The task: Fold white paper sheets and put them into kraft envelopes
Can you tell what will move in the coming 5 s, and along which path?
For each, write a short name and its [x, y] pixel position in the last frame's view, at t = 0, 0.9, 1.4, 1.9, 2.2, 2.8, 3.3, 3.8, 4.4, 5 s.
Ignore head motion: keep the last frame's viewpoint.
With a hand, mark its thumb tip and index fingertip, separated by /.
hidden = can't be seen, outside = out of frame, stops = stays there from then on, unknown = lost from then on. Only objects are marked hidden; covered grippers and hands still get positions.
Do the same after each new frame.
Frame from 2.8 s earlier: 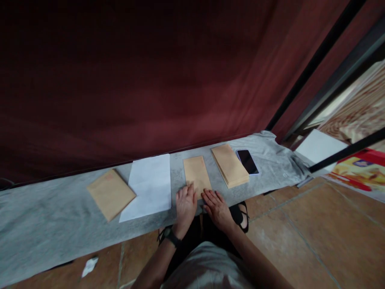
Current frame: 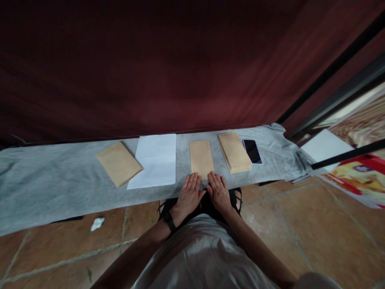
kraft envelope: [202, 159] [202, 159] [202, 159] [202, 159] [202, 159] [202, 159] [202, 159] [204, 158] [228, 145] [236, 150]
left hand: [204, 192]/[202, 178] [210, 160]/[209, 150] [210, 163]/[212, 154] [208, 180]/[211, 170] [211, 189]/[211, 173] [206, 194]/[208, 177] [199, 193]/[202, 179] unknown
right hand: [209, 187]/[208, 175] [209, 186]/[208, 175] [209, 186]/[208, 175] [210, 187]/[208, 176] [210, 188]/[208, 176] [209, 187]/[208, 176] [214, 182]/[214, 175] [212, 174]/[213, 172] [240, 161]/[240, 161] [250, 161]/[250, 160]

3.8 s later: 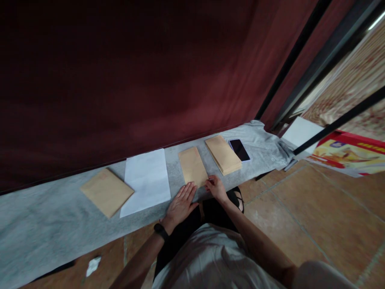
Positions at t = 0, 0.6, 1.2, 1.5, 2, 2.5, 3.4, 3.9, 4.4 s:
kraft envelope: [194, 167] [213, 150] [223, 153] stops
kraft envelope: [107, 192] [107, 192] [107, 192] [107, 192] [107, 192] [96, 198] [109, 180] [101, 199] [98, 205]
white paper sheet: [146, 181] [146, 181] [146, 181] [146, 181] [146, 181] [146, 181] [146, 181] [143, 183] [168, 179]
right hand: [206, 181]/[207, 178] [229, 162]/[229, 162] [238, 160]/[238, 159] [228, 170]/[227, 163] [203, 191]/[199, 182] [204, 191]/[199, 183] [191, 184]/[187, 182] [160, 179]/[167, 173] [186, 171]/[186, 174]

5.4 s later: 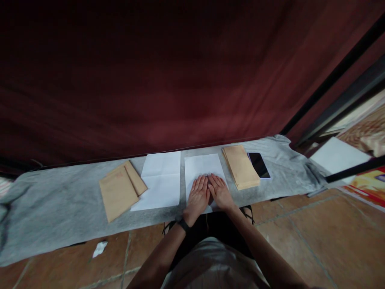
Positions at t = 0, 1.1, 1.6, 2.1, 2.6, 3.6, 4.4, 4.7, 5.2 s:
white paper sheet: [205, 180] [205, 180] [205, 180] [205, 180] [207, 183] [209, 153] [204, 178] [205, 181] [206, 187]
left hand: [207, 190]/[208, 179] [199, 164]/[195, 157] [210, 213]/[207, 195] [195, 212]/[201, 205] [188, 199]/[187, 202] [182, 166]/[182, 165] [191, 184]/[191, 183] [189, 187]/[186, 179] [192, 219]/[197, 213]

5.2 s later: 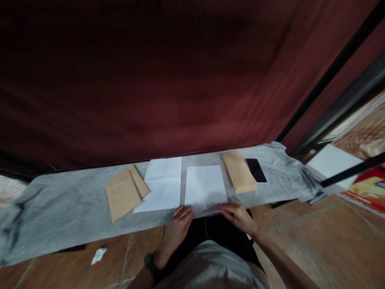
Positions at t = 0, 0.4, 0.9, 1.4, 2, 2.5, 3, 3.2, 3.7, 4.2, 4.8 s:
white paper sheet: [205, 190] [205, 187] [202, 182] stops
left hand: [191, 220]/[196, 215] [189, 197]/[189, 198] [187, 181]/[186, 180] [187, 173]/[185, 170] [187, 173]/[186, 170] [203, 185]/[201, 176] [200, 186]/[199, 176] [200, 185]/[199, 176] [200, 186]/[199, 176] [209, 174]/[203, 168] [202, 189]/[199, 179]
right hand: [223, 213]/[218, 213] [224, 197]/[223, 195] [219, 180]/[219, 177] [217, 174]/[219, 170] [205, 181]/[207, 173] [208, 180]/[206, 173] [202, 178]/[202, 171] [210, 175]/[211, 168] [207, 187]/[208, 178] stops

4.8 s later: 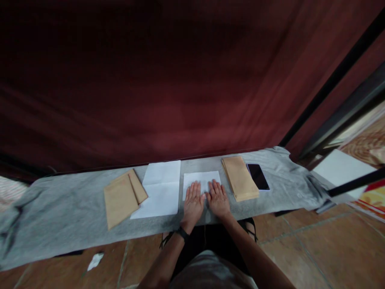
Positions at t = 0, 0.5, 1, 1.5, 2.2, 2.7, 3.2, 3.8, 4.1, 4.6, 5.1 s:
white paper sheet: [202, 185] [202, 185] [202, 185] [202, 185] [202, 185] [201, 185] [205, 177] [205, 190] stops
left hand: [202, 196]/[198, 184] [196, 206]/[189, 194] [197, 203]/[192, 192] [204, 181]/[198, 174] [190, 194]/[186, 188] [188, 192]/[187, 194] [188, 186]/[191, 183] [191, 199]/[187, 184] [191, 201]/[188, 189] [214, 192]/[208, 182] [199, 193]/[192, 183]
right hand: [208, 193]/[210, 183] [207, 195]/[208, 185] [213, 206]/[215, 193] [213, 206]/[215, 193] [213, 206]/[215, 193] [213, 205]/[215, 193] [217, 187]/[211, 184] [216, 205]/[210, 208] [213, 205]/[212, 194] [214, 206]/[212, 195] [212, 203]/[211, 193]

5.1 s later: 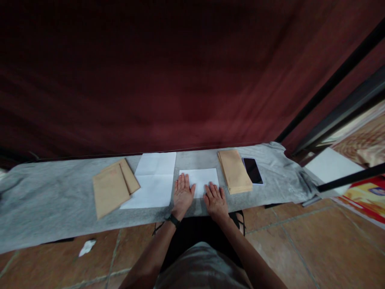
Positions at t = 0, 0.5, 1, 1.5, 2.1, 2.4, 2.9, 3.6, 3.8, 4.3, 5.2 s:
left hand: [193, 185]/[186, 175] [193, 186]/[186, 175] [193, 186]/[186, 175] [194, 185]/[186, 175] [216, 203]/[212, 189] [202, 202]/[196, 188] [199, 200]/[194, 187] [197, 182]/[191, 173] [194, 189]/[188, 178] [193, 192]/[188, 180] [195, 193]/[188, 181]
right hand: [205, 196]/[205, 185] [196, 181]/[198, 173] [208, 180]/[214, 172] [207, 202]/[210, 190] [213, 204]/[213, 191] [210, 203]/[214, 190] [210, 203]/[214, 190] [210, 203]/[213, 190] [211, 200]/[213, 188] [193, 181]/[195, 172] [198, 200]/[198, 188]

